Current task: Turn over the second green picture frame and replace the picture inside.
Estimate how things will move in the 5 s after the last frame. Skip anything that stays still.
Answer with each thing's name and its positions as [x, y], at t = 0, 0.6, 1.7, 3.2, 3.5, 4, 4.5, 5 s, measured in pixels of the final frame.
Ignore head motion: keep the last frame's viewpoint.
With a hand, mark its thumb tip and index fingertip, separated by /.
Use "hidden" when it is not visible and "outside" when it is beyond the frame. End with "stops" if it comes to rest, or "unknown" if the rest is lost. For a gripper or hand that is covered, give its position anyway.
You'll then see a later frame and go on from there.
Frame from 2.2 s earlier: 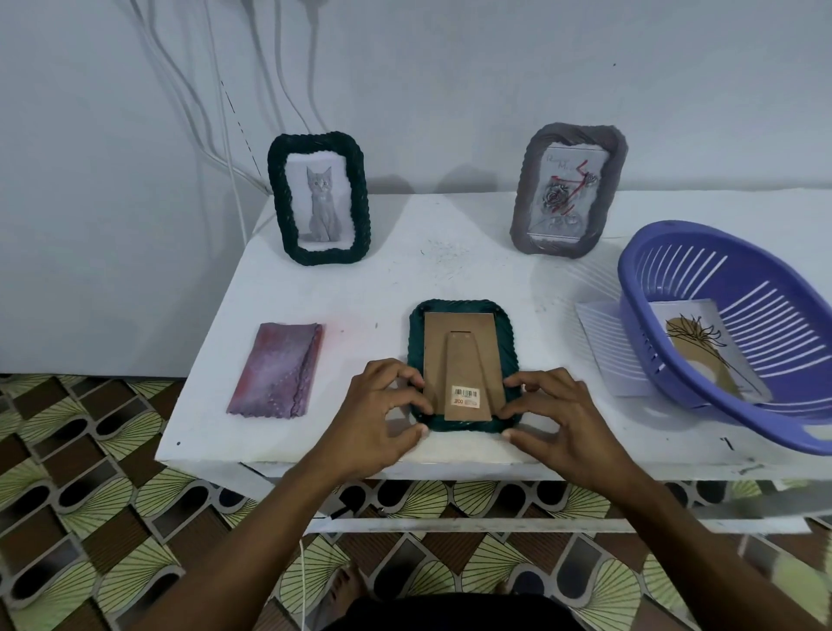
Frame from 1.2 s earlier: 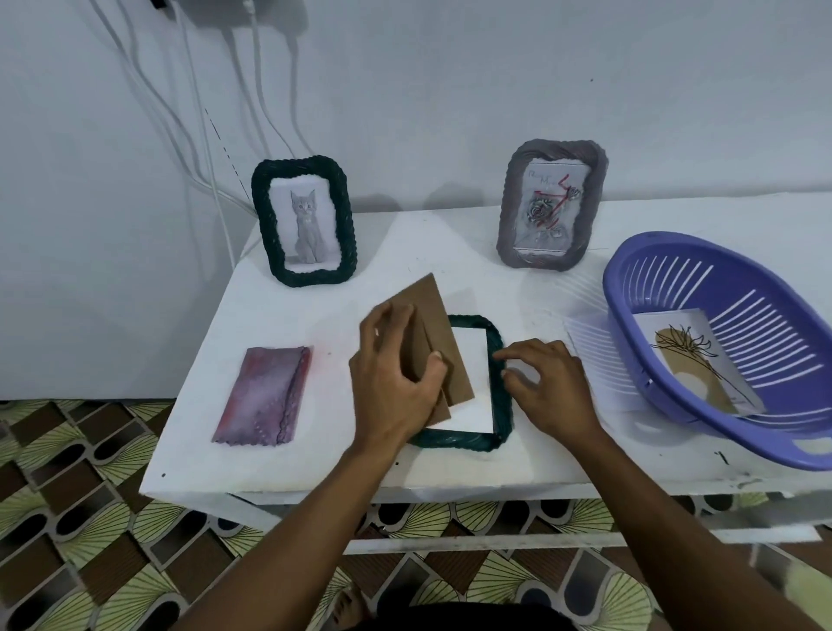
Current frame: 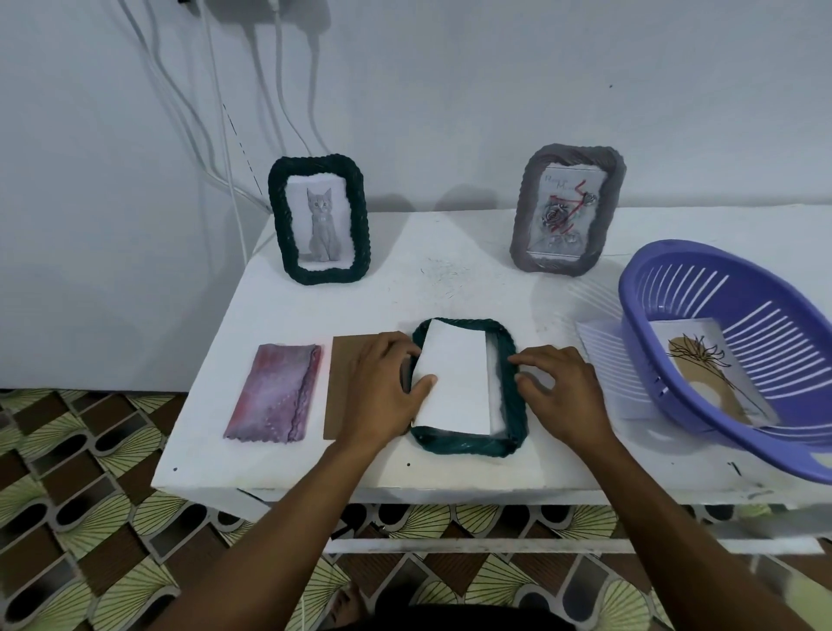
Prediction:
white-backed old picture: [454, 379] [516, 347] [623, 372] stops
flower picture: [710, 372] [710, 372] [710, 372] [571, 295] [474, 374] [468, 384] stops
purple plastic basket: [734, 354] [755, 353] [766, 356] [746, 353] stops
left hand: [434, 375]/[420, 356] [483, 337]/[502, 306] [618, 368]/[591, 344] [528, 298]/[527, 268] [460, 370]/[459, 336] [452, 389]/[442, 344] [448, 382]/[440, 338] [391, 395]/[345, 353]
right hand: [520, 374]/[510, 360] [625, 337]/[621, 318] [650, 324]/[641, 299] [599, 275]/[599, 244] [504, 357]/[500, 340] [495, 380]/[497, 354] [496, 378]/[495, 351] [499, 373]/[501, 341]

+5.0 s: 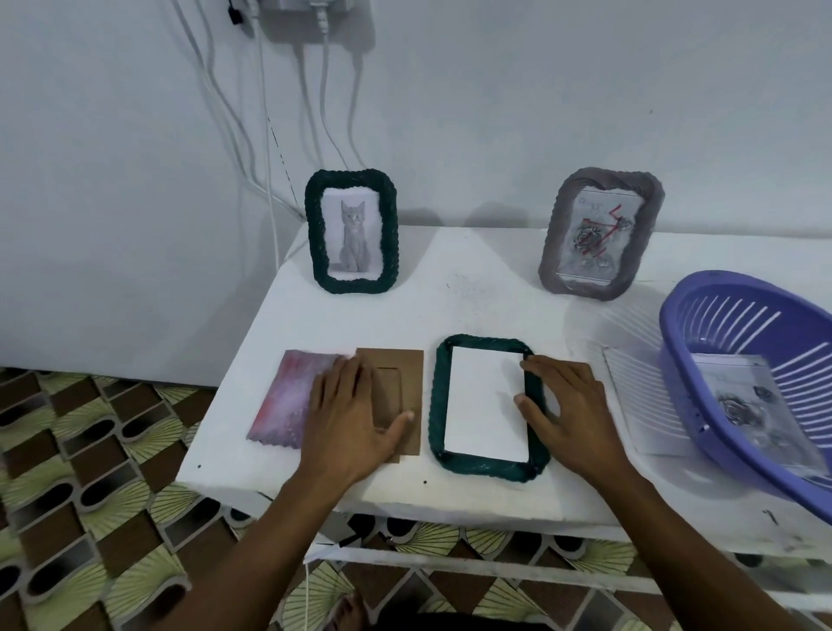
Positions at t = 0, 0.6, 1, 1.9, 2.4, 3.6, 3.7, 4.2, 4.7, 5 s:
green picture frame: [489, 407] [493, 409] [493, 409] [492, 411] [490, 410] [492, 413] [492, 414] [461, 391] [448, 386] [446, 386]
brown backing board of green frame: [386, 401] [411, 383] [491, 385] [488, 409] [488, 408] [490, 411] [490, 413] [460, 391] [445, 381] [445, 381]
left hand: [411, 410]/[368, 364] [425, 397]/[390, 336] [502, 390]/[473, 336] [464, 402]/[462, 374] [455, 363]/[455, 343] [452, 460]/[457, 417] [454, 466]/[457, 419] [425, 434]/[428, 404] [483, 415]/[481, 370] [511, 432]/[505, 388]
right hand: [521, 396]/[525, 364] [511, 381]/[510, 354] [526, 367]/[527, 346] [521, 398]/[518, 382] [527, 369]/[525, 359] [531, 475]/[523, 434] [527, 479]/[522, 434] [490, 445]/[490, 414] [545, 402]/[542, 377] [552, 409]/[546, 382]

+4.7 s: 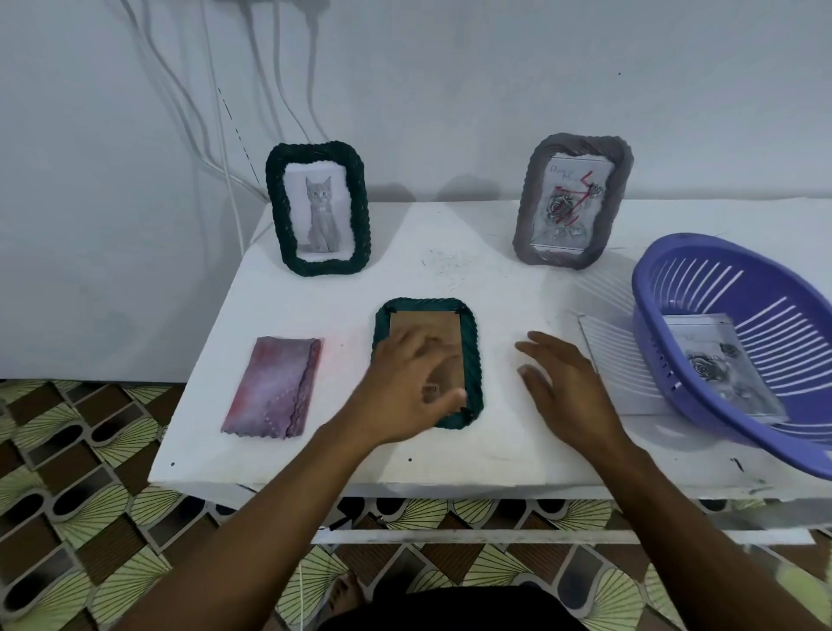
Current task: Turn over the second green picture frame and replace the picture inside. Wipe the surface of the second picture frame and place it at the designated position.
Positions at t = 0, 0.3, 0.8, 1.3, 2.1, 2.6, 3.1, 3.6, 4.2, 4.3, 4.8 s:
green picture frame: [428, 363] [425, 363] [408, 353] [450, 378] stops
flower picture: hidden hidden [411, 352] [449, 375] stops
pink-purple folded cloth: [273, 386] [273, 386] [273, 386] [273, 386] [388, 357] [426, 389] [441, 401] [443, 406] [426, 390] [405, 387] [293, 363]
left hand: [465, 389]/[460, 345] [493, 404]/[485, 362] [380, 353]/[376, 314] [412, 387]/[407, 350] [393, 354]/[399, 328] [428, 402]/[440, 380] [443, 414]/[462, 399] [437, 420]/[466, 408] [428, 397]/[442, 386] [403, 383]/[422, 369] [318, 373]/[311, 342]
right hand: [524, 372]/[520, 348] [532, 378]/[525, 352] [463, 356]/[458, 337] [485, 376]/[486, 348] [488, 377]/[488, 355] [487, 375]/[488, 356] [502, 367]/[487, 352] stops

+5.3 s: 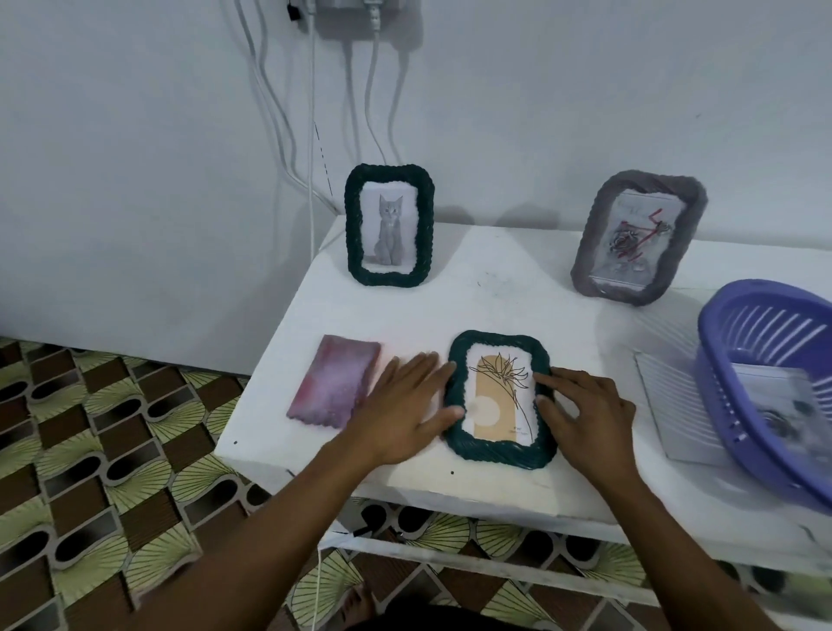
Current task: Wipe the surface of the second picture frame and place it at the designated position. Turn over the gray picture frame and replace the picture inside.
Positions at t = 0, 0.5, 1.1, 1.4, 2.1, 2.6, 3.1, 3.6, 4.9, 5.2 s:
green picture frame: [501, 398] [514, 349] [519, 230] stops
flower picture: [501, 394] [513, 349] [518, 234] stops
gray picture frame: [638, 238] [638, 238] [638, 238] [638, 238] [635, 236] [633, 245] [522, 306] [504, 395] [498, 413] [496, 412]
brown backing board of gray frame: hidden hidden hidden hidden hidden hidden [554, 321] [505, 396] [498, 413] [495, 411]
left hand: [458, 406]/[448, 359] [477, 355]/[491, 324] [485, 251]/[509, 207] [481, 246]/[506, 207] [585, 249]/[601, 223] [641, 316]/[649, 257] [531, 367]/[538, 307] [485, 444]/[471, 382] [470, 344]/[468, 326] [470, 341]/[466, 321]
right hand: [540, 396]/[537, 378] [557, 350]/[558, 315] [554, 244]/[556, 213] [547, 240]/[546, 214] [681, 211]/[676, 197] [692, 222]/[697, 196] [576, 292]/[578, 254] [525, 422]/[520, 391] [536, 353]/[537, 332] [535, 350]/[538, 331]

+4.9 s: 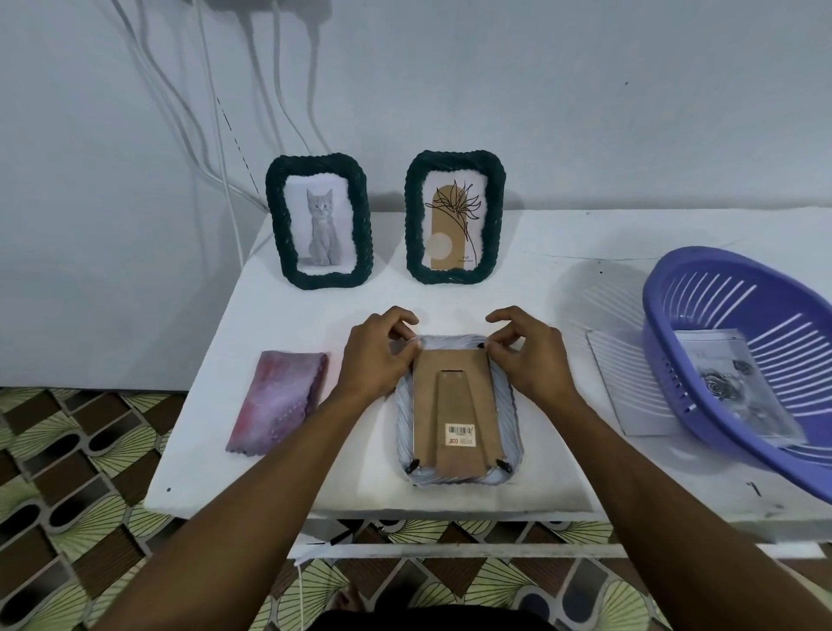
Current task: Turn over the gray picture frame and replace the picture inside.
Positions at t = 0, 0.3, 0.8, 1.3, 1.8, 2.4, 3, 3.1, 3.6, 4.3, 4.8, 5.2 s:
purple plastic basket: [747, 364] [747, 364] [747, 364] [747, 364] [747, 364] [747, 364] [747, 364] [747, 364] [747, 364] [747, 364] [761, 365] [782, 358]
brown backing board of gray frame: [456, 411] [454, 410] [454, 409] [455, 407] [454, 410] [453, 397] [368, 376] [366, 386] [364, 398] [356, 398] stops
bicycle picture: hidden hidden hidden hidden hidden hidden [462, 407] [462, 407] [462, 407] [456, 407] [570, 356] [643, 380]
left hand: [421, 342]/[417, 325] [421, 340]/[414, 319] [419, 484]/[414, 456] [421, 482]/[420, 459] [407, 477]/[419, 456] [476, 429]/[459, 375] [392, 397]/[372, 346] [384, 407]/[369, 361] [389, 409]/[373, 375] [436, 402]/[426, 372] [535, 350]/[547, 329] [621, 381]/[623, 353]
right hand: [489, 345]/[487, 323] [487, 342]/[488, 321] [509, 468]/[501, 444] [503, 485]/[494, 460] [511, 477]/[497, 454] [509, 409]/[502, 384] [516, 405]/[508, 382] [516, 404]/[508, 382] [523, 407]/[515, 384] [522, 403]/[510, 384] [670, 376]/[660, 336] [751, 344]/[733, 303]

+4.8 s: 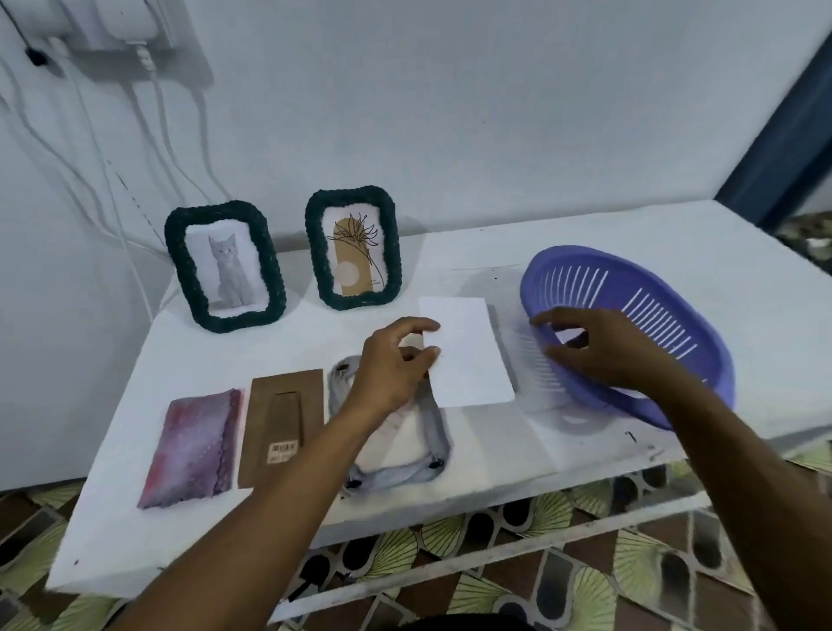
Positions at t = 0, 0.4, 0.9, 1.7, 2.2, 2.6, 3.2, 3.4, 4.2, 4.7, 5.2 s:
purple plastic basket: [628, 336] [643, 323] [634, 333] [620, 335] stops
bicycle picture: [465, 351] [538, 363] [538, 370] stops
gray-toned sketch picture: hidden hidden hidden [591, 350] [448, 340] [389, 421] [388, 415] [385, 412] stops
left hand: [434, 351]/[440, 330] [516, 366]/[514, 343] [521, 374]/[515, 347] [554, 334]/[541, 299] [421, 323]/[412, 297] [362, 401]/[359, 385] [356, 401]/[349, 369] [354, 394]/[347, 367] [336, 390]/[323, 363] [293, 438]/[261, 413] [290, 415]/[265, 397]
right hand: [544, 353]/[532, 322] [594, 315]/[576, 285] [550, 345]/[544, 310] [589, 346]/[584, 315] [475, 327]/[465, 302] [409, 413]/[406, 399] [407, 416]/[409, 386] [407, 414]/[408, 380] [407, 405]/[406, 369] [412, 396]/[414, 362] [407, 389]/[403, 357]

